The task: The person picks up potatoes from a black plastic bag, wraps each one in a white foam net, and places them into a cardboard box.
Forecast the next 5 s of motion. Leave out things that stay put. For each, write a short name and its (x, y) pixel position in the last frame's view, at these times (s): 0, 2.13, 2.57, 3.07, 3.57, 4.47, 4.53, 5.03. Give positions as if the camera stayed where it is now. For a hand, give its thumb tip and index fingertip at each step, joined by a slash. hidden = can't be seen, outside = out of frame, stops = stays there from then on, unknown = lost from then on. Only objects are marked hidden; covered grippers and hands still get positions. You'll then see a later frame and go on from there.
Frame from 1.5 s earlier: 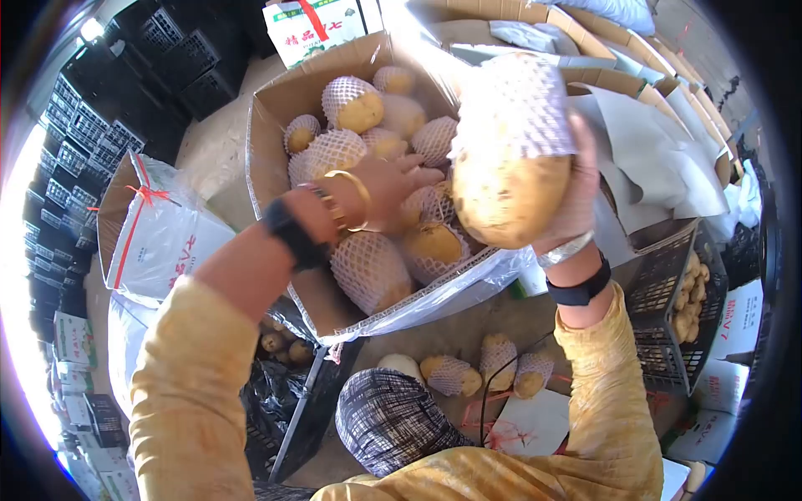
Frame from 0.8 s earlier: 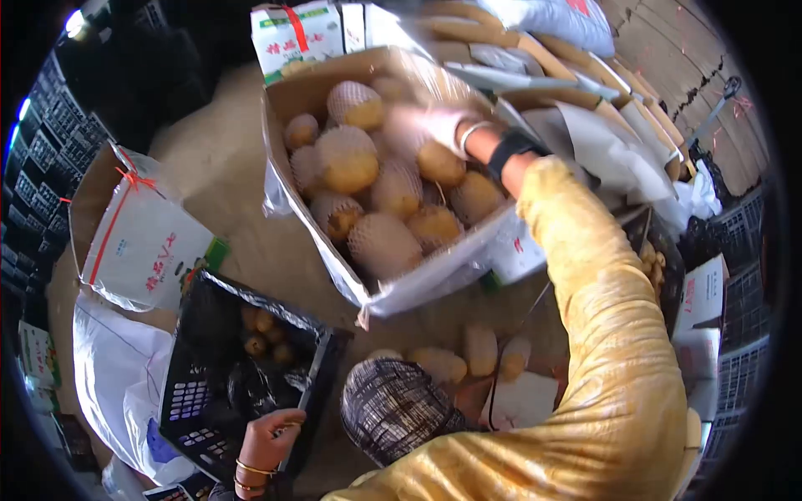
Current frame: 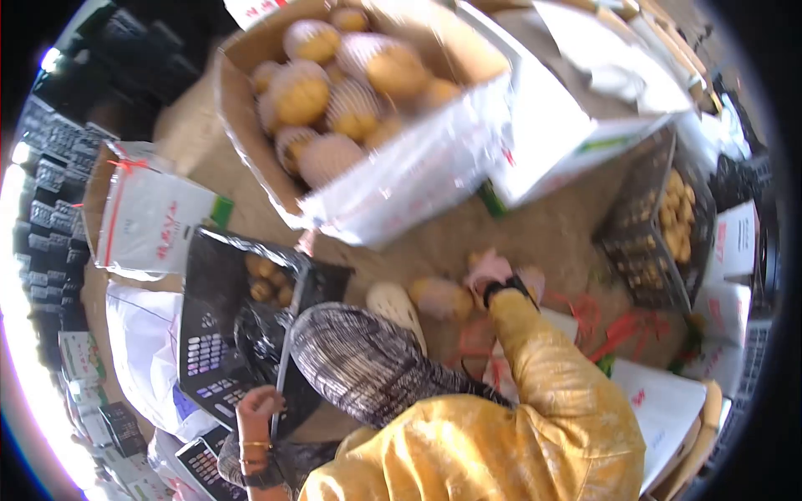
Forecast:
potato in white foam net: (482, 267) (370, 97) stops
potato in white foam net: (531, 283) (533, 290) (493, 95) (257, 58) (267, 60) stops
long potato in white foam net: (441, 298) (441, 298) (441, 298) (441, 298) (441, 298) (454, 283) (469, 281) (195, 323)
left hand: (268, 399)/(268, 389) (277, 406)/(274, 395) (271, 399)/(271, 388) (254, 390)/(253, 379) (270, 389)/(269, 377) (247, 426)/(245, 413) (235, 429)/(234, 417) (239, 470)/(233, 454)
right hand: (471, 275)/(496, 259) (542, 278)/(534, 271) (562, 96)/(503, 35) (243, 60)/(258, 45) (425, 124)/(388, 137) (467, 285)/(453, 275) (488, 279)/(466, 271) (192, 318)/(175, 318)

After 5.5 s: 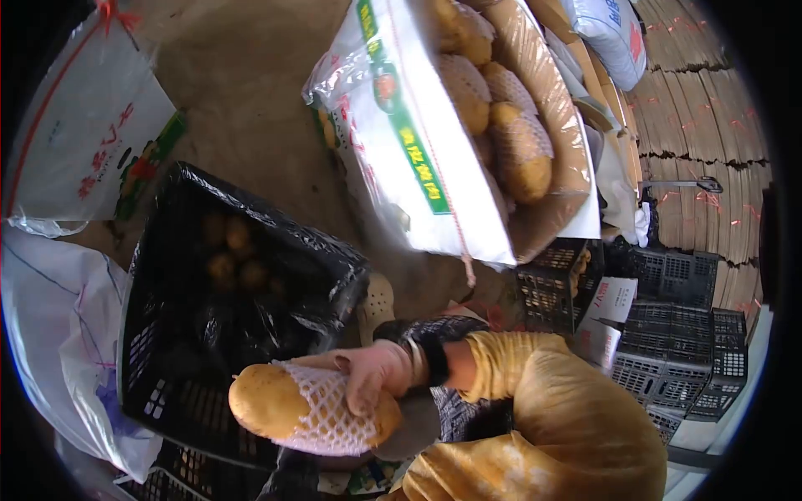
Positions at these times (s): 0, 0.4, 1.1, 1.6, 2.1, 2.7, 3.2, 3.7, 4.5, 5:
potato in white foam net: (520, 152) (520, 152) (536, 156) (524, 168) (523, 149) (523, 149) (523, 149) (523, 149) (569, 125) (638, 39)
potato in white foam net: (441, 24) (441, 24) (441, 24) (441, 24) (437, 15) (440, 15) (462, 7) (455, 6) stops
long potato in white foam net: (434, 450) (462, 474) (631, 304) (639, 239) (624, 226) (622, 171) (622, 168) (621, 177) (623, 197) (608, 142)

